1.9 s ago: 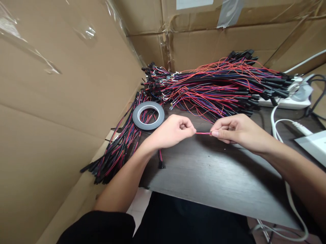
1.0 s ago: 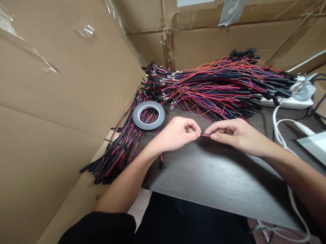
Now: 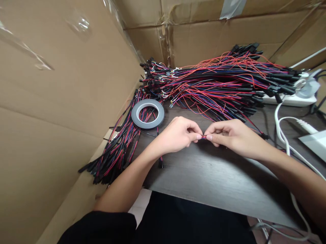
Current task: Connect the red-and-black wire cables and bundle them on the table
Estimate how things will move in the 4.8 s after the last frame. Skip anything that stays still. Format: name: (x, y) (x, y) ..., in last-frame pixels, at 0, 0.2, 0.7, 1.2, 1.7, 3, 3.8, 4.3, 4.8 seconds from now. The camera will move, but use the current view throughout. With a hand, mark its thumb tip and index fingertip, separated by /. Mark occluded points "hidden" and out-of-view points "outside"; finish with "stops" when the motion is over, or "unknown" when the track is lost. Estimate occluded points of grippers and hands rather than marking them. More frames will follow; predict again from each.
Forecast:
left hand: (201, 137)/(203, 140) (201, 139)/(202, 142) (201, 139)/(201, 140) (197, 137)/(197, 137) (200, 137)/(199, 137) (193, 129)/(192, 130) (196, 130)/(193, 131) (197, 132)/(198, 134) (199, 136)/(201, 138)
right hand: (204, 138)/(206, 144) (204, 140)/(207, 145) (205, 138)/(207, 143) (210, 131)/(210, 139) (210, 142)/(212, 142) (206, 138)/(209, 139) stops

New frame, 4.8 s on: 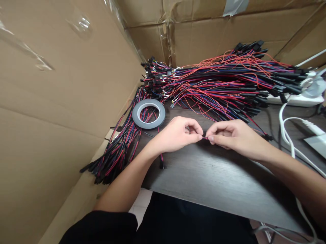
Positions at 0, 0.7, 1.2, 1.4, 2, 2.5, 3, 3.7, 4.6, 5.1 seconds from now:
left hand: (201, 137)/(203, 138) (200, 136)/(203, 139) (201, 139)/(204, 141) (201, 139)/(203, 143) (202, 134)/(203, 136) (201, 135)/(202, 134) (198, 129)/(198, 131) (200, 128)/(201, 130) (202, 134)/(203, 136) (201, 135)/(203, 133)
right hand: (207, 139)/(209, 143) (205, 143)/(209, 142) (205, 143)/(210, 142) (204, 143)/(209, 142) (203, 140)/(208, 138) (206, 137)/(209, 138) (207, 134)/(210, 133) (206, 135)/(208, 137) (206, 134)/(208, 136) (207, 132)/(208, 135)

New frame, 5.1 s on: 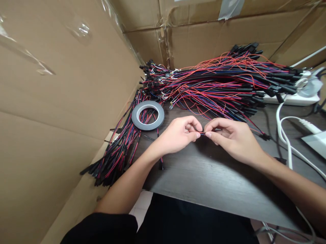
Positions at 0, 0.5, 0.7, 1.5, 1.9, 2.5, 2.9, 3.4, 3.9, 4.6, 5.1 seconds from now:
red, black and blue wire harness: (203, 134) (203, 132) (204, 132) (204, 140) (204, 144) (204, 141) (203, 141) (204, 137) (203, 136) stops
left hand: (199, 136)/(201, 133) (199, 132)/(202, 135) (201, 133)/(202, 137) (199, 140)/(201, 144) (200, 144)/(201, 148) (198, 141)/(199, 146) (199, 139)/(202, 146) (198, 134)/(200, 139) (187, 132)/(192, 136) (190, 133)/(192, 137) (189, 128)/(197, 127)
right hand: (205, 133)/(206, 136) (206, 132)/(206, 133) (205, 133)/(206, 133) (205, 139)/(208, 146) (205, 146)/(208, 151) (208, 141)/(215, 148) (204, 141)/(210, 148) (205, 139)/(214, 145) stops

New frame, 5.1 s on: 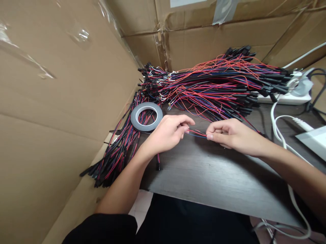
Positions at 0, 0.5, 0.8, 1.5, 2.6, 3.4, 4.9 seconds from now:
red, black and blue wire harness: (199, 134) (199, 136) (200, 140) (201, 141) (199, 142) (200, 141) (203, 136)
left hand: (187, 128)/(195, 127) (184, 135)/(192, 136) (192, 136)/(197, 138) (196, 138)/(201, 142) (194, 141)/(198, 139) (196, 140)/(202, 143) (204, 135)/(197, 132)
right hand: (202, 137)/(212, 143) (204, 137)/(212, 144) (204, 140)/(211, 146) (202, 142)/(210, 147) (201, 144)/(208, 149) (203, 140)/(208, 146) (207, 136)/(206, 136)

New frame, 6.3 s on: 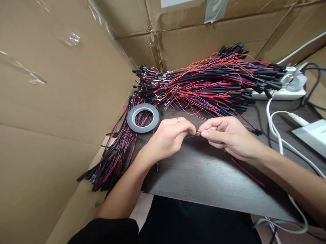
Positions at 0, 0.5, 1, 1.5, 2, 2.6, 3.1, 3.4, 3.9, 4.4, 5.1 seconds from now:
left hand: (188, 129)/(194, 135) (189, 132)/(196, 135) (191, 131)/(195, 135) (195, 132)/(194, 132) (186, 136)/(189, 139) (183, 145)/(184, 147) (180, 146)/(182, 147) (187, 142)/(188, 142) (185, 137)/(178, 142) (173, 148)/(182, 142) (174, 148)/(184, 136)
right hand: (200, 133)/(200, 136) (199, 132)/(200, 135) (200, 133)/(200, 135) (201, 131)/(200, 133) (197, 135)/(200, 137) (201, 133)/(206, 137) (202, 133)/(207, 136) (203, 128)/(209, 131) (206, 128)/(211, 131) (208, 125)/(214, 130) (208, 127)/(214, 130)

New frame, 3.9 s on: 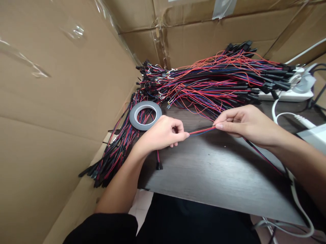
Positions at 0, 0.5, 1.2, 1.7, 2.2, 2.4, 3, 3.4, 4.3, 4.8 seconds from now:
red, black and blue wire harness: (205, 129) (206, 129) (204, 129) (204, 129) (203, 126) (202, 127) (203, 128) (203, 129) (199, 129) (201, 143)
left hand: (189, 136)/(181, 140) (176, 147)/(185, 141) (177, 146)/(187, 135) (178, 134)/(178, 136) (177, 132)/(180, 130) (177, 134)/(181, 133) (176, 136)/(182, 134) (173, 132)/(179, 133) (168, 120)/(161, 133) (174, 131)/(171, 140)
right hand: (210, 127)/(215, 130) (213, 124)/(219, 129) (213, 126)/(218, 129) (214, 127)/(219, 130) (214, 128)/(220, 130) (213, 128)/(219, 130) (216, 130)/(223, 133) (217, 133)/(218, 134) (221, 130)/(222, 136) (226, 139)/(234, 143)

